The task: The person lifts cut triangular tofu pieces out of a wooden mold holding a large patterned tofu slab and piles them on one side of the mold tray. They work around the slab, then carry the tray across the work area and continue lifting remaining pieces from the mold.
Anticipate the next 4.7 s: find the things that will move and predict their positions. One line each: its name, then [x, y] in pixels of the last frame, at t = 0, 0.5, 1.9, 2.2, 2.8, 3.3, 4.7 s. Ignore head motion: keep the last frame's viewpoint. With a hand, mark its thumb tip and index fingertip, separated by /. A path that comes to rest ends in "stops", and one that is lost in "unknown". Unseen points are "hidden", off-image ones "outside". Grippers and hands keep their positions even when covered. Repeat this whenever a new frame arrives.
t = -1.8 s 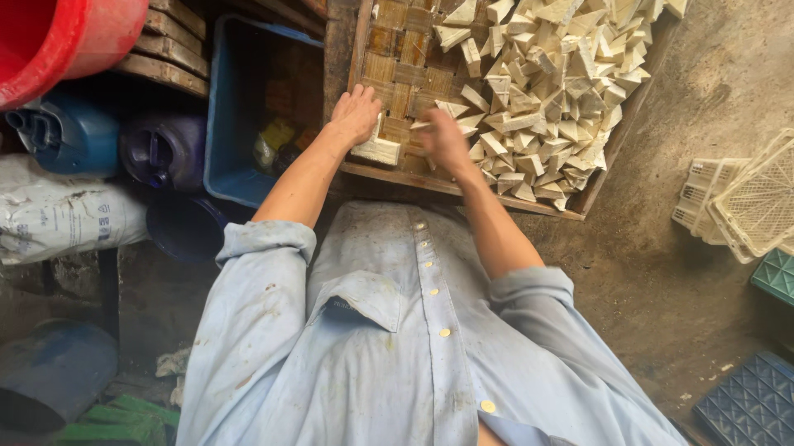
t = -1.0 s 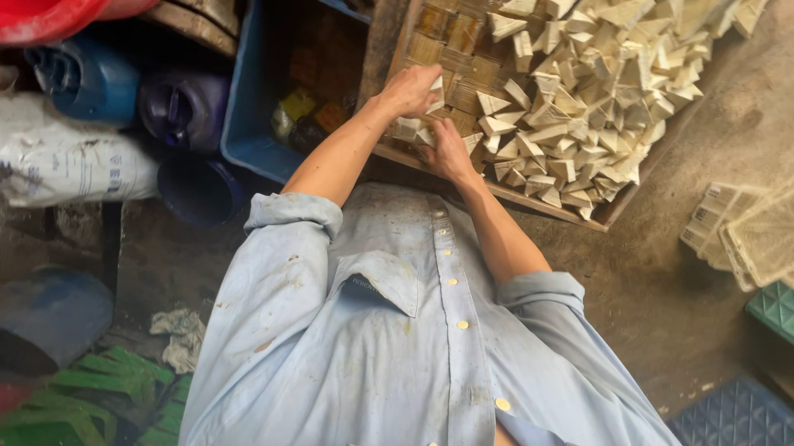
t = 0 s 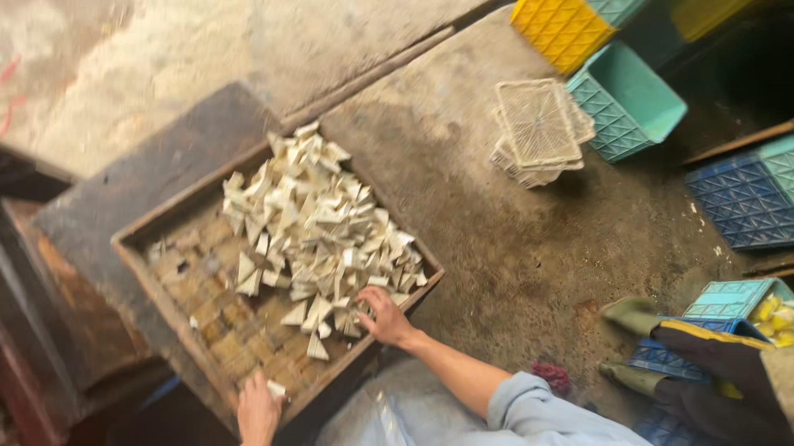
woven wooden tray of tofu triangles: [275, 279] [285, 273] [283, 276] [292, 260] [297, 238] [267, 198] [170, 218]
right hand: [361, 314]/[360, 300] [403, 301]/[406, 293] [416, 265]/[419, 257] [426, 251]/[427, 243] [415, 182]/[411, 173] [349, 125]/[344, 121] [172, 116]/[156, 112]

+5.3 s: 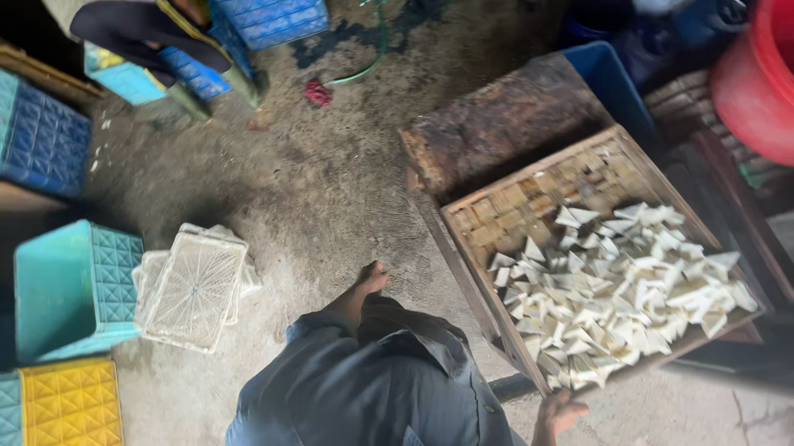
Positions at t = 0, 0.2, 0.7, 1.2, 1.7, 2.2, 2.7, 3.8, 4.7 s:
woven wooden tray of tofu triangles: [595, 258] [567, 253] [567, 253] [567, 253] [567, 253] [567, 253] [567, 253] hidden hidden
left hand: [397, 266]/[385, 256] [375, 249]/[366, 239] [286, 222]/[281, 227] [275, 177]/[276, 180] [321, 70]/[323, 76] [425, 14]/[424, 16] [356, 92]/[358, 96] [86, 199]/[96, 207] outside
right hand: [570, 381]/[581, 402] [551, 362]/[565, 382] [396, 234]/[409, 239] [338, 114]/[345, 116] [412, 88]/[416, 98] [382, 101]/[379, 111] [257, 98]/[253, 97] [66, 100]/[65, 101] outside

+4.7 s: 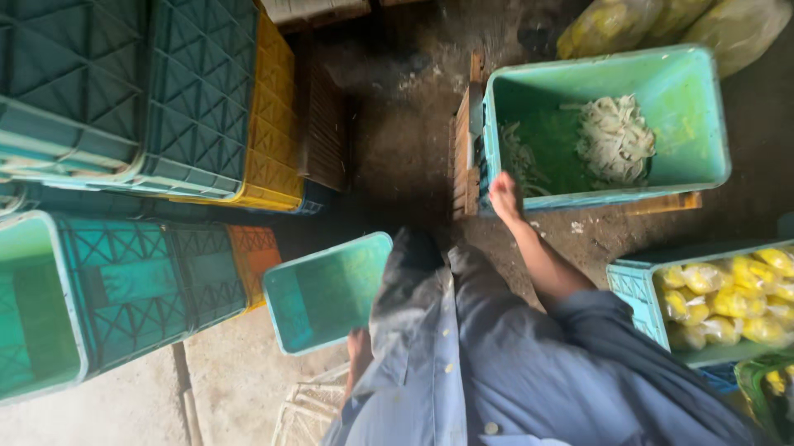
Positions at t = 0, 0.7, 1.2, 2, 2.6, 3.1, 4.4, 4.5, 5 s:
wooden mold with patterned tofu slab: hidden hidden hidden hidden outside outside [437, 357] [437, 394] outside
left hand: [368, 321]/[367, 321] [344, 39]/[346, 41] outside outside outside outside [555, 280]/[557, 278] [558, 325]/[558, 324] outside
right hand: [491, 179]/[492, 181] [472, 94]/[472, 96] outside outside outside [632, 51]/[616, 85] [334, 395]/[323, 386] [328, 420]/[315, 407] outside

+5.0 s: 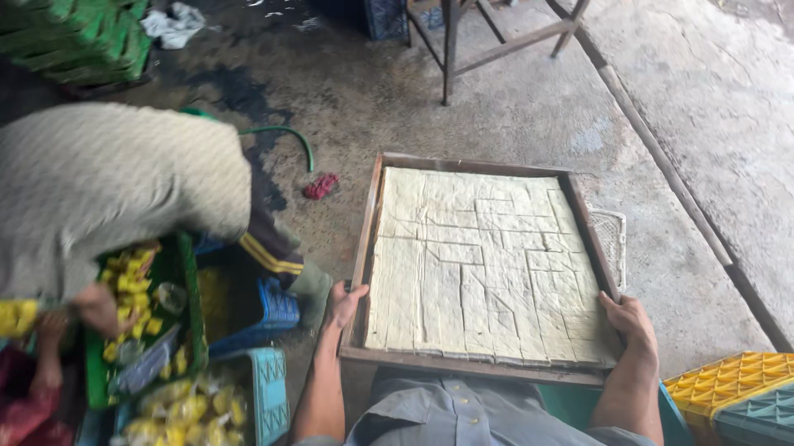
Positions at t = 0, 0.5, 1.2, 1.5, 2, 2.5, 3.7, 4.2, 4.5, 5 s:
wooden mold with patterned tofu slab: [481, 264] [502, 136] outside outside outside outside outside outside stops
left hand: [369, 284]/[366, 281] [402, 136]/[398, 138] [414, 6]/[414, 10] outside outside/[432, 6] outside/[429, 1] outside outside outside/[440, 1] outside
right hand: [597, 290]/[609, 306] [595, 167]/[603, 181] outside outside outside outside outside outside outside outside

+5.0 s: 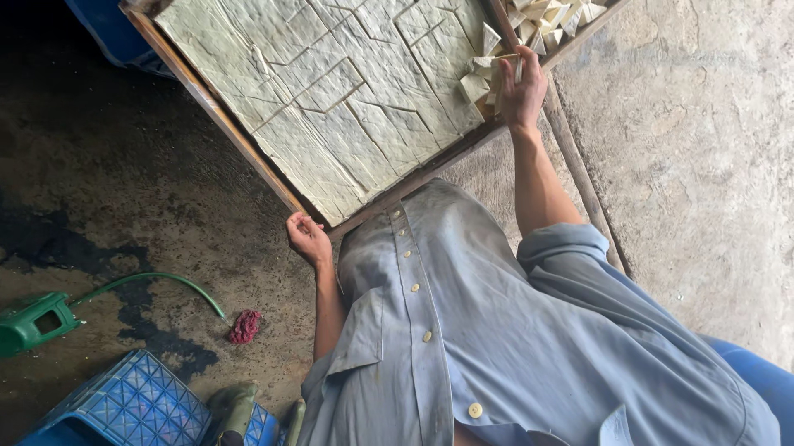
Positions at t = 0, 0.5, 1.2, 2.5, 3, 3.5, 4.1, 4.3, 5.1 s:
wooden mold with patterned tofu slab: [329, 77] [325, 78] [329, 84] [344, 87] [346, 96] [323, 105] [331, 89] stops
handful of triangular tofu pieces: [484, 77] [486, 78] [486, 81] [482, 95] stops
left hand: [303, 214]/[300, 209] [303, 212]/[300, 208] [303, 216]/[297, 213] [326, 209]/[311, 196] [319, 210]/[305, 201] stops
right hand: [500, 56]/[516, 42] [517, 63]/[526, 50] [484, 94]/[484, 85] [497, 22]/[500, 27] outside/[485, 8] [500, 50]/[512, 34] [498, 75]/[506, 53] [460, 52]/[471, 44] [464, 51]/[480, 15]

